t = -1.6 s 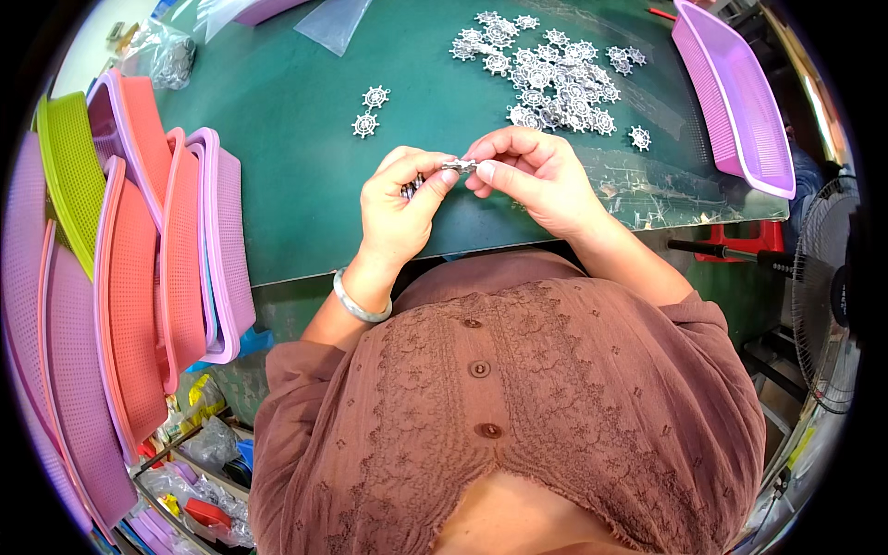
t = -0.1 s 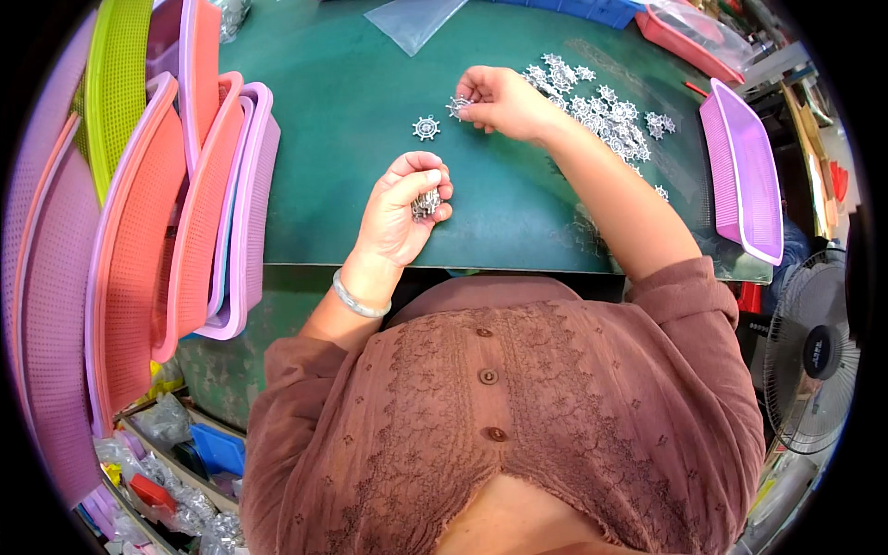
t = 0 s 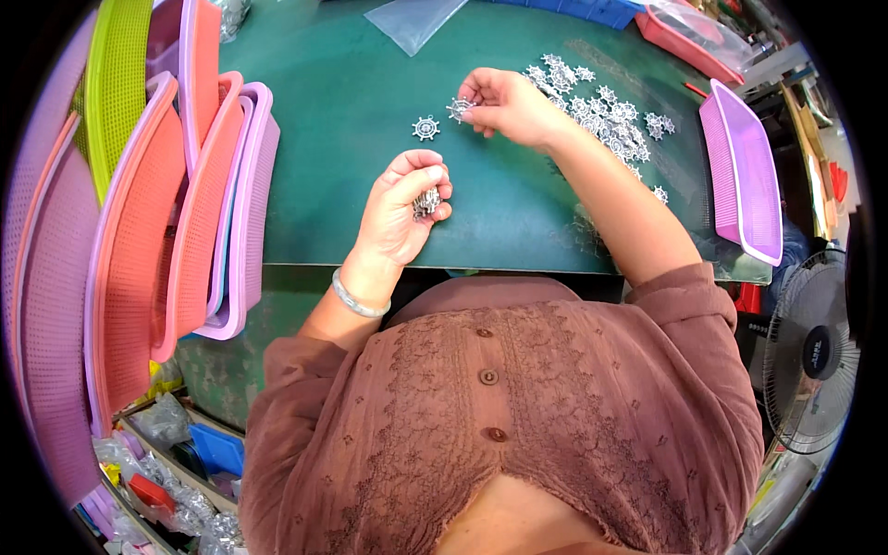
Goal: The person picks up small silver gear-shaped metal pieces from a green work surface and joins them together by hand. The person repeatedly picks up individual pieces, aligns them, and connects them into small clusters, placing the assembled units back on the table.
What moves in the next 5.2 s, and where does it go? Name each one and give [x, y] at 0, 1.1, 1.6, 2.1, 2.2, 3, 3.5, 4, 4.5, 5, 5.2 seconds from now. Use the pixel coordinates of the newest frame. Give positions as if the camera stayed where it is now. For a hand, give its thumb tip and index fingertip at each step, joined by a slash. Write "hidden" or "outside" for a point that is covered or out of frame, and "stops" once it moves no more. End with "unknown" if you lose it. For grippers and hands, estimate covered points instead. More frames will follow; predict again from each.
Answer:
bunch of silver gear-shaped pieces: [426, 203] [430, 179] [439, 183] [444, 183] [443, 185] [443, 190] [447, 191] [417, 199] [412, 203] [422, 201] [432, 198]
silver gear-shaped piece: [459, 110] [487, 161] [492, 165] [498, 163] [498, 161] [502, 167] [496, 169] hidden hidden hidden hidden
silver gear-shaped piece: [426, 128] [426, 128] [426, 128] [426, 128] [426, 128] [426, 128] [426, 128] [426, 128] [429, 131] [465, 137] [473, 142]
left hand: [434, 170]/[436, 157] [465, 168]/[465, 159] [469, 171]/[472, 162] [475, 172]/[474, 158] [475, 174]/[473, 157] [481, 177]/[479, 167] [485, 183]/[481, 163] [417, 172]/[411, 174] [409, 169]/[407, 169] [415, 163]/[433, 164] [428, 160]/[445, 149]
right hand: [465, 118]/[464, 109] [495, 170]/[492, 158] [497, 177]/[495, 160] [503, 171]/[499, 157] [504, 170]/[499, 159] [502, 171]/[495, 160] [493, 182]/[480, 171] [449, 141]/[444, 124] [438, 132]/[434, 119] [479, 132]/[471, 124] [487, 138]/[478, 130]

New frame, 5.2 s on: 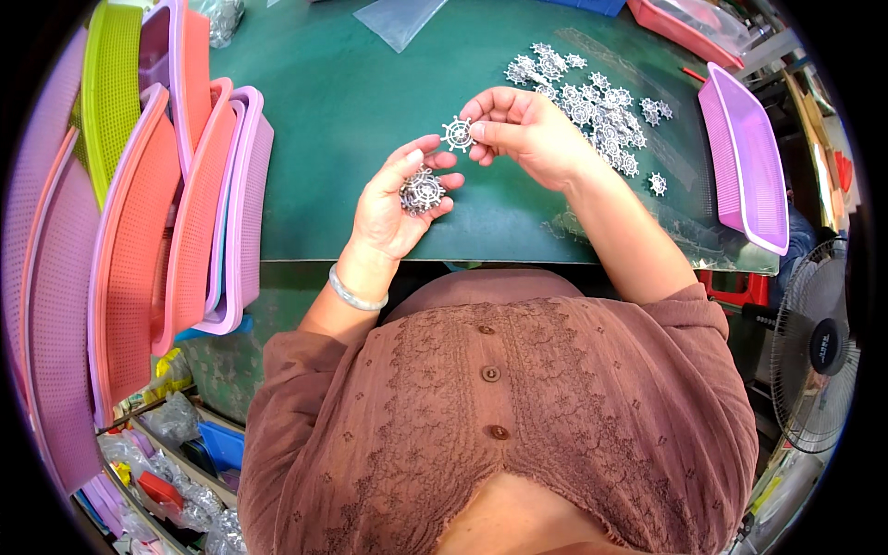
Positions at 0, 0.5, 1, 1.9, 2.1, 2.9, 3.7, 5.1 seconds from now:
bunch of silver gear-shaped pieces: [422, 191] [425, 172] [431, 177] [440, 178] [445, 177] [410, 141] [436, 115] [425, 107]
silver gear-shaped piece: [458, 133] [468, 151] [475, 157] [492, 153] [497, 154] hidden hidden hidden
silver gear-shaped piece: [658, 183] [658, 183] [658, 183] [658, 183] [658, 183] hidden [657, 189] [591, 167]
left hand: [416, 154]/[434, 142] [458, 165]/[455, 149] [462, 168]/[461, 154] [470, 168]/[469, 157] [477, 170]/[474, 155] [421, 117]/[416, 102] [448, 115]/[446, 96] [549, 172]/[558, 148]
right hand: [473, 129]/[465, 121] [483, 151]/[475, 142] [487, 165]/[479, 146] [496, 160]/[483, 150] [497, 164]/[486, 158] [641, 180]/[646, 168] [654, 196]/[663, 187] [600, 171]/[605, 163]

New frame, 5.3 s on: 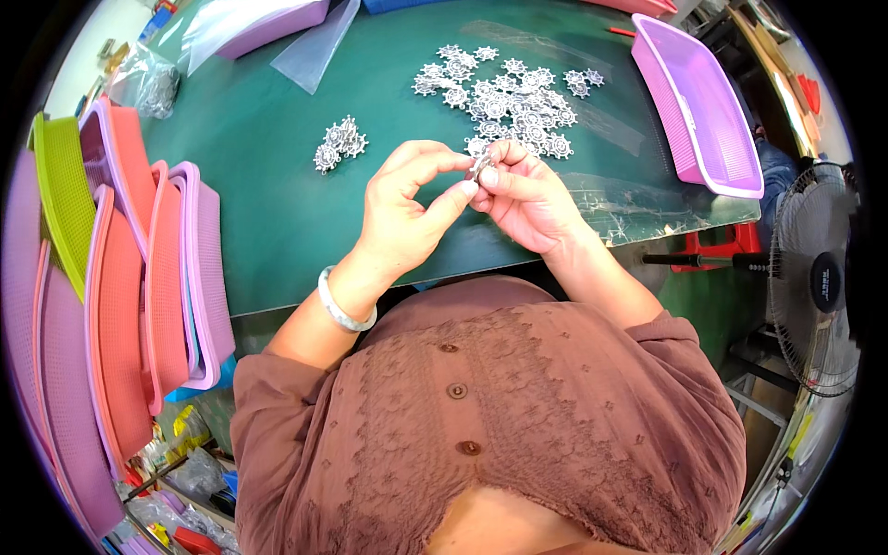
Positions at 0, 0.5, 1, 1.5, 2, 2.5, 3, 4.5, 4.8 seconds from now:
silver gear-shaped piece: [480, 166] [449, 181] [444, 180] [430, 182] [427, 187] [430, 188] [433, 192] [420, 210] [313, 207]
left hand: [466, 189]/[469, 162] [447, 192]/[449, 176] [438, 188]/[440, 177] [424, 178]/[427, 174] [412, 179]/[424, 178] [413, 189]/[431, 177] [422, 193]/[436, 180] [417, 214]/[414, 206] [302, 212]/[302, 208]
right hand: [492, 172]/[496, 160] [463, 182]/[468, 164] [458, 189]/[463, 172] [461, 182]/[456, 175] [461, 176]/[451, 176] [461, 173]/[456, 181] [461, 175]/[455, 181] [447, 199]/[438, 191] [470, 374]/[440, 353]

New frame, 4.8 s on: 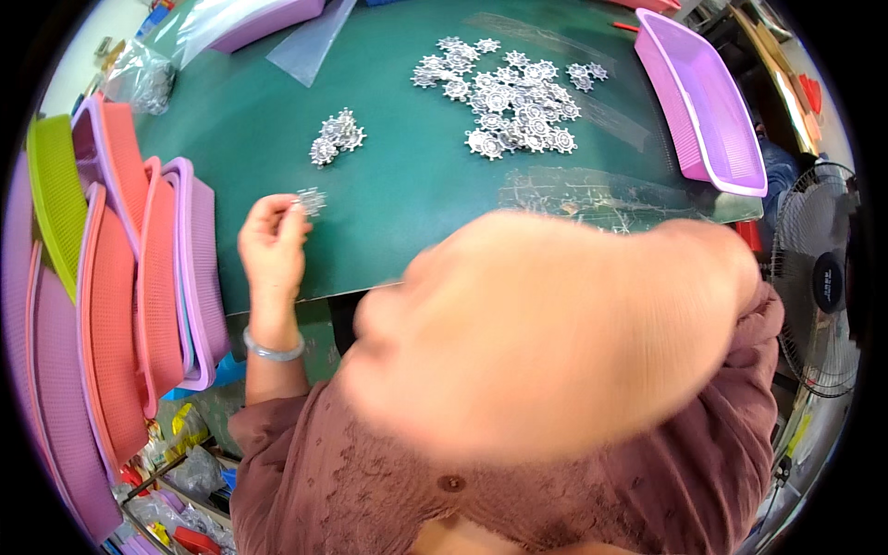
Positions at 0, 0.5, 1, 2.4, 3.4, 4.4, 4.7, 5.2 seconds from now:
silver gear-shaped piece: [309, 203] [280, 209] [269, 223] stops
left hand: [297, 207]/[297, 204] [270, 212]/[258, 205] [271, 220]/[259, 208] [443, 147]/[452, 144] [406, 128]/[452, 146] [413, 131]/[454, 152] [419, 132]/[453, 153] [435, 140]/[458, 146]
right hand: [474, 378]/[443, 356] [513, 498]/[478, 496] [525, 459]/[485, 449] [460, 160]/[442, 116] [466, 129]/[441, 120] [466, 133]/[442, 121] [465, 140]/[441, 118] [459, 161]/[436, 115]

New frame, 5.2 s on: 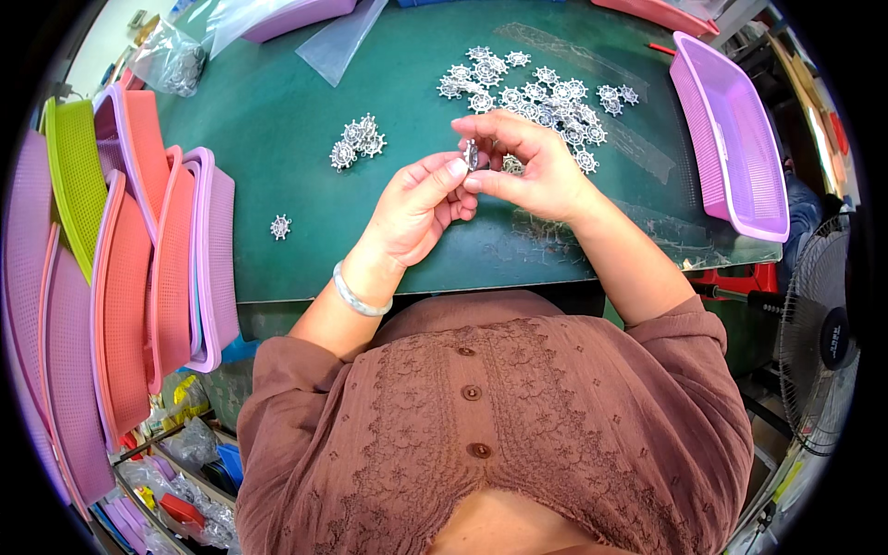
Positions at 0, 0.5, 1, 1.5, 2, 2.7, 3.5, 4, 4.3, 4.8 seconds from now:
silver gear-shaped piece: [470, 155] [465, 157] [453, 157] [467, 166] [449, 172] [435, 209] stops
silver gear-shaped piece: hidden hidden hidden hidden [498, 160] [502, 159] [461, 150] [467, 154] stops
left hand: [453, 157]/[477, 163] [462, 165]/[472, 146] [466, 179]/[429, 109] [451, 178]/[430, 112] [449, 170]/[446, 134] [450, 172]/[461, 165] [442, 153]/[461, 160] [444, 157]/[465, 164] unknown
right hand: [476, 179]/[456, 130] [477, 184]/[459, 102] [479, 183]/[467, 93] [475, 192]/[460, 99] [480, 173]/[463, 96] [497, 172]/[498, 148] [495, 140]/[475, 116] [491, 145]/[473, 127] stops

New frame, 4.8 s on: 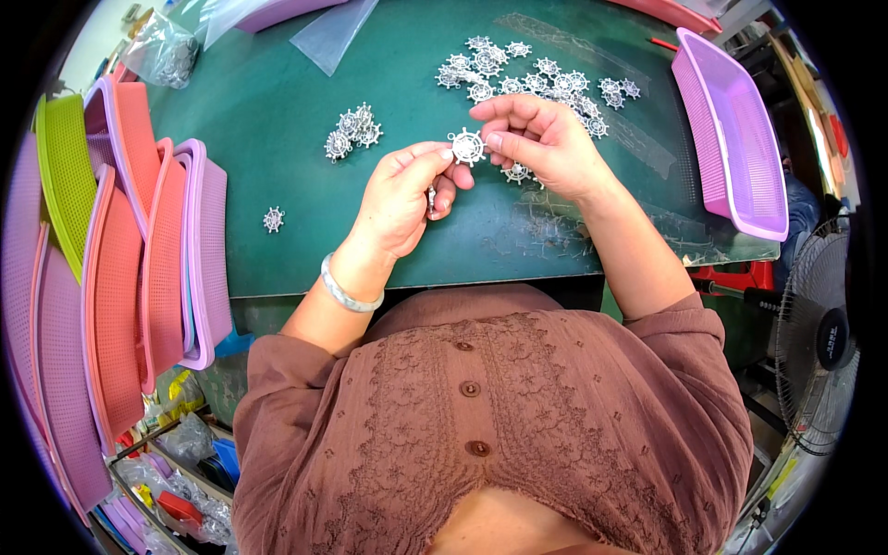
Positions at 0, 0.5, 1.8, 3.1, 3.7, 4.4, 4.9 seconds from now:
silver gear-shaped piece: [431, 200] hidden [427, 199] [434, 199] [435, 177] [449, 172] [443, 175]
silver gear-shaped piece: [468, 146] [467, 148] [465, 148] [468, 159] [548, 141] [650, 177] [659, 182]
right hand: [491, 140]/[474, 118] [490, 140]/[473, 116] [492, 141]/[475, 114] [491, 144]/[474, 113] [560, 124]/[548, 91] [663, 160]/[661, 142] [584, 154]/[579, 132]

